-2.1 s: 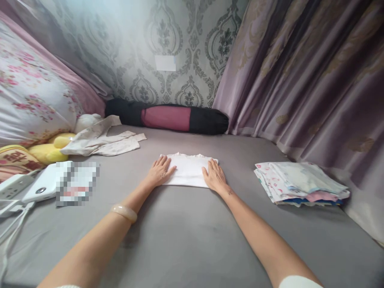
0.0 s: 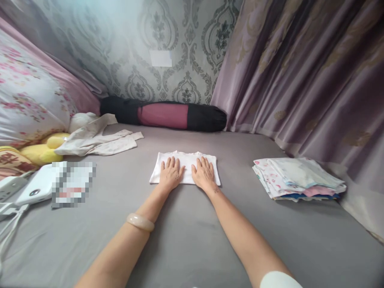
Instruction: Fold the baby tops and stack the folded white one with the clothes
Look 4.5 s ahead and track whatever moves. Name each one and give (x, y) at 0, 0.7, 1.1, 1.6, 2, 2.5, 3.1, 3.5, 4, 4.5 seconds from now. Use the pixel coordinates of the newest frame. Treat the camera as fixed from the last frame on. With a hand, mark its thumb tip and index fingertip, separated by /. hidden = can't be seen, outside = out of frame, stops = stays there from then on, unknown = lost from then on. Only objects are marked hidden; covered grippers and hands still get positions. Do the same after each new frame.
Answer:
left hand: (183, 167)/(178, 160) (185, 169)/(184, 162) (185, 170)/(184, 162) (173, 166)/(175, 165) (163, 163)/(165, 162) (155, 162)/(158, 160) (153, 160)/(156, 159) (152, 160)/(155, 158) (146, 154)/(150, 157) (145, 152)/(152, 156)
right hand: (193, 166)/(197, 159) (188, 168)/(188, 160) (188, 169)/(188, 161) (178, 163)/(181, 155) (178, 164)/(182, 156) (169, 162)/(175, 155) (165, 164)/(169, 156) (160, 164)/(165, 156) (153, 165)/(157, 156) (152, 167)/(155, 157)

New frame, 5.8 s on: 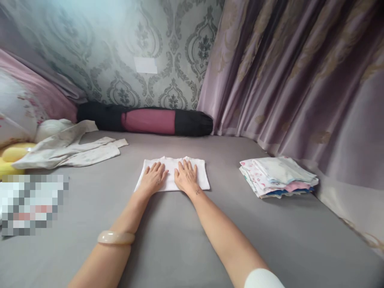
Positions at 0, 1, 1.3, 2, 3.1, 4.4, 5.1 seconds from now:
white baby top: (172, 174) (172, 174) (172, 174) (172, 174) (172, 174) (175, 162) (178, 173)
left hand: (165, 171)/(165, 166) (166, 170)/(164, 169) (163, 168)/(162, 168) (161, 168)/(159, 165) (163, 169)/(160, 164) (154, 150)/(152, 149) (147, 179)/(153, 178)
right hand: (176, 170)/(179, 162) (183, 166)/(187, 161) (188, 164)/(194, 160) (191, 165)/(195, 161) (191, 166)/(195, 161) (202, 150)/(198, 148) (210, 180)/(202, 180)

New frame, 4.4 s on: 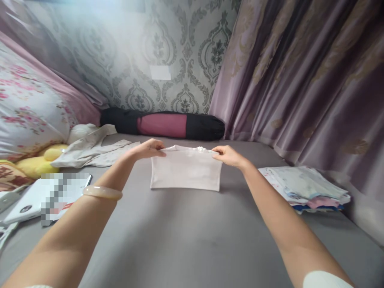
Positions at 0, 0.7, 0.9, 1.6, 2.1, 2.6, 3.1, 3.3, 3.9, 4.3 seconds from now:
white baby top: (186, 168) (188, 179) stops
left hand: (166, 155)/(164, 154) (159, 184)/(164, 183) (157, 191)/(163, 191) (187, 176)/(186, 169) (188, 177)/(189, 169) (183, 173)/(181, 168) (174, 172)/(172, 168) (171, 171)/(170, 168) (176, 173)/(173, 170) (189, 180)/(186, 173)
right hand: (213, 156)/(209, 154) (221, 188)/(213, 188) (221, 197)/(211, 195) (191, 178)/(190, 169) (191, 178)/(189, 169) (195, 175)/(195, 168) (202, 174)/(206, 168) (204, 173)/(209, 168) (204, 173)/(210, 167) (193, 179)/(196, 170)

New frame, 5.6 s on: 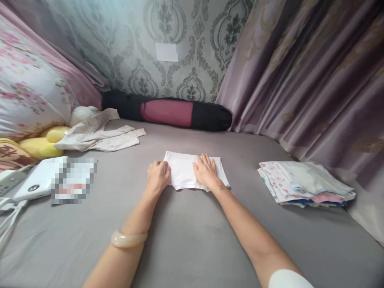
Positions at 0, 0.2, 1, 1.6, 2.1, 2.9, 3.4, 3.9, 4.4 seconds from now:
left hand: (168, 167)/(168, 164) (165, 167)/(167, 163) (163, 164)/(166, 163) (161, 163)/(165, 163) (160, 163)/(164, 162) (158, 161)/(161, 161) (160, 161)/(163, 160) (166, 165)/(170, 163) (167, 165)/(170, 164)
right hand: (195, 163)/(199, 157) (193, 165)/(197, 158) (182, 164)/(186, 157) (174, 163)/(178, 156) (173, 163)/(178, 156) (163, 161)/(166, 153) (170, 158)/(172, 152) (175, 160)/(179, 154) (183, 158)/(190, 153)

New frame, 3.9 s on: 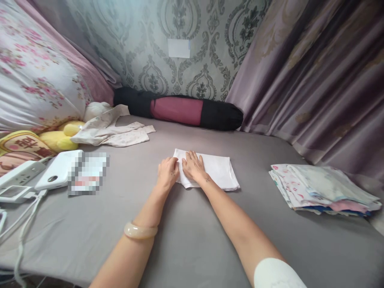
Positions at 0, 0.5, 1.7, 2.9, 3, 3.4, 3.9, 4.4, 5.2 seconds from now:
white baby top: (203, 170) (203, 170) (203, 170) (203, 170) (203, 170) (202, 171) (201, 171) (208, 162) (304, 166)
left hand: (176, 163)/(179, 161) (177, 163)/(179, 162) (178, 164)/(179, 163) (195, 170)/(195, 163) (178, 160)/(177, 159) (175, 161)/(172, 165) (182, 162)/(177, 163) unknown
right hand: (185, 159)/(188, 152) (193, 157)/(199, 152) (217, 161)/(222, 157) (223, 166)/(220, 159) (236, 167)/(231, 168) (233, 169)/(233, 174) (228, 169)/(229, 173) (244, 168)/(243, 169) (376, 170)/(368, 163)

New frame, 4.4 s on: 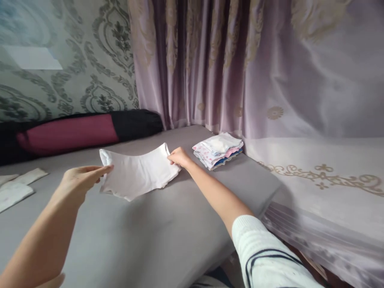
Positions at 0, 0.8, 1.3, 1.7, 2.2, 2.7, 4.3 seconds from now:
white baby top: (139, 172) (207, 138) (217, 141) (215, 145) (214, 147) (209, 144) (209, 144)
right hand: (169, 160)/(169, 162) (226, 126)/(224, 123) (235, 126)/(235, 125) (233, 130)/(234, 130) (230, 138)/(228, 137) (230, 135)/(232, 139) unknown

